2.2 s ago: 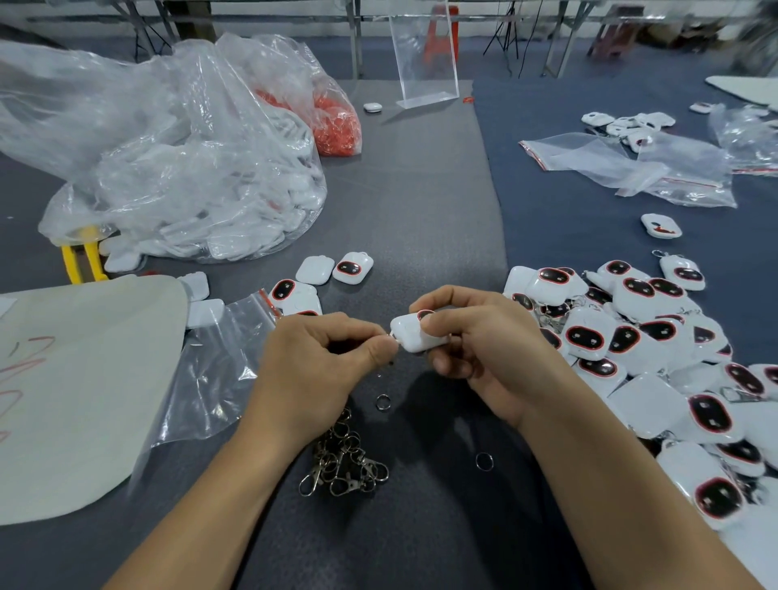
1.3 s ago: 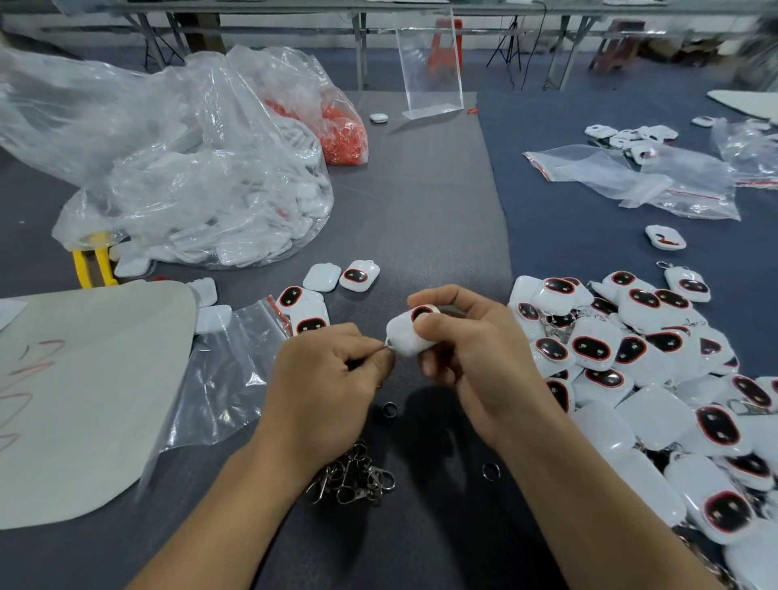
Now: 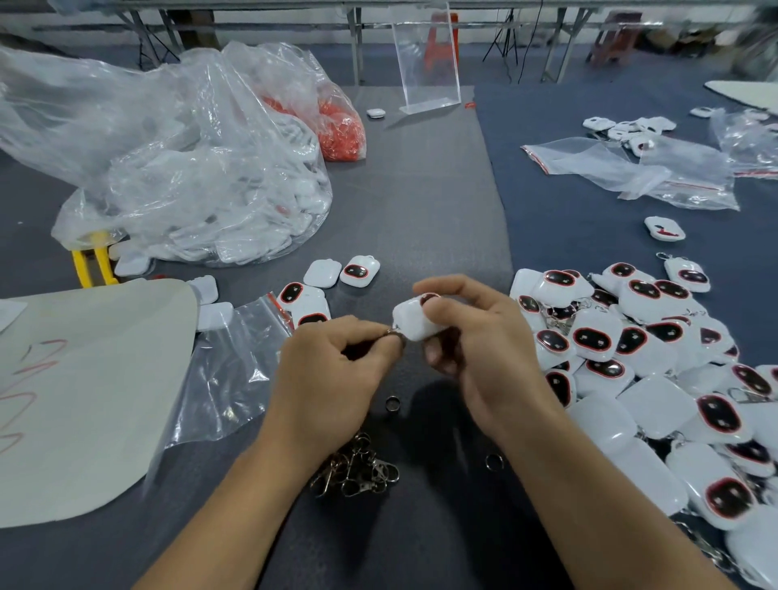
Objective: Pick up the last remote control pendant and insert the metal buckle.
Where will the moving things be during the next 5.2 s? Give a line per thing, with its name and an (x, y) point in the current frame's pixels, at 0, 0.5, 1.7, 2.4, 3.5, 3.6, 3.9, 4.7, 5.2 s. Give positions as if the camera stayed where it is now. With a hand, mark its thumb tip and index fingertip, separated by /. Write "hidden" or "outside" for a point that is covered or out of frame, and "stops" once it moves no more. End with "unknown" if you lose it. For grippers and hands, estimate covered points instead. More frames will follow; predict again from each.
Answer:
white remote pendant with black and red face: (419, 316) (406, 324) (500, 290) (513, 324) stops
white remote pendant with black and red face: (311, 315) (311, 315) (317, 315) (365, 308) (414, 327) (412, 329) (411, 330) (421, 335) (415, 342)
metal clasp with key ring: (395, 333) hidden (492, 372) (500, 372) hidden hidden hidden hidden hidden
metal clasp with key ring: hidden hidden hidden hidden (351, 403) (351, 398) (368, 380) (377, 369) (374, 383)
left hand: (397, 334)/(404, 351) (382, 365)/(369, 384) (342, 336)/(337, 312) (346, 293)/(363, 295) (354, 402)/(362, 371) (354, 413)/(357, 383) (355, 370)/(358, 373) (357, 350)/(359, 353) (356, 368)/(367, 357)
right hand: (423, 310)/(413, 295) (402, 322)/(387, 309) (484, 292)/(477, 292) (382, 318)/(368, 315) (410, 339)/(395, 323) (406, 342)/(393, 328) (399, 343)/(391, 332) (384, 361)/(379, 352) (376, 365)/(370, 360)

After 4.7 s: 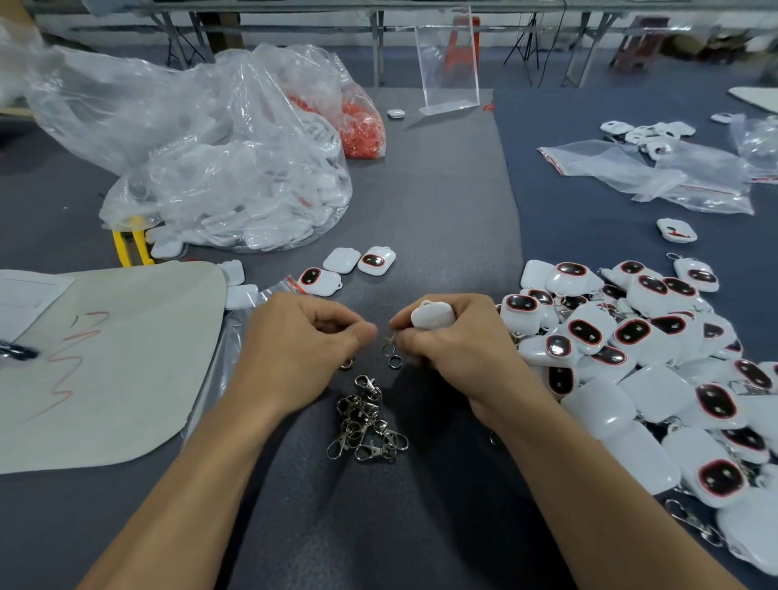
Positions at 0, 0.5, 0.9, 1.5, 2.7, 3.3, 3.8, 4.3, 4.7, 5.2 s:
white remote pendant with black and red face: (433, 315) (427, 321) (434, 313) (439, 312) (438, 311) (408, 358) (429, 314) (426, 326) (422, 334) (435, 316)
metal clasp with key ring: (390, 348) (387, 360) (391, 357) (392, 355) (393, 355) (341, 312) (412, 342) (401, 344) (401, 353) (413, 331)
left hand: (373, 329)/(374, 332) (371, 346)/(381, 335) (374, 330)/(386, 313) (390, 325)/(399, 319) (394, 333)/(400, 331) (355, 308)/(354, 313) (401, 346)/(404, 346) (396, 348)/(409, 339) (400, 345)/(399, 348) (413, 326)/(412, 319)
right hand: (397, 341)/(393, 331) (389, 344)/(384, 338) (393, 338)/(394, 339) (397, 324)/(392, 322) (403, 320)/(395, 319) (383, 379)/(359, 379) (430, 321)/(416, 309) (425, 323)/(424, 312) (420, 330)/(419, 321) (438, 318)/(429, 304)

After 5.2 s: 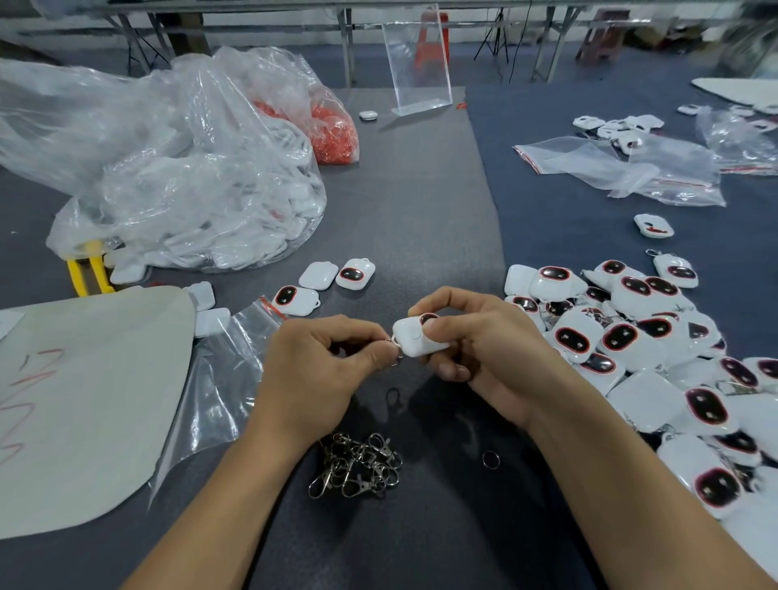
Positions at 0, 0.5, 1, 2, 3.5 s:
white remote pendant with black and red face: (419, 335) (409, 329) (397, 329) (412, 325) (421, 313)
metal clasp with key ring: (396, 353) (379, 332) (380, 341) (382, 359) (389, 328)
left hand: (397, 347)/(395, 341) (386, 343)/(397, 331) (373, 351)/(373, 364) (396, 326)/(412, 322) (388, 332)/(392, 317)
right hand: (422, 336)/(412, 322) (410, 328)/(402, 312) (390, 331)/(387, 319) (415, 324)/(397, 310) (424, 298)/(427, 291)

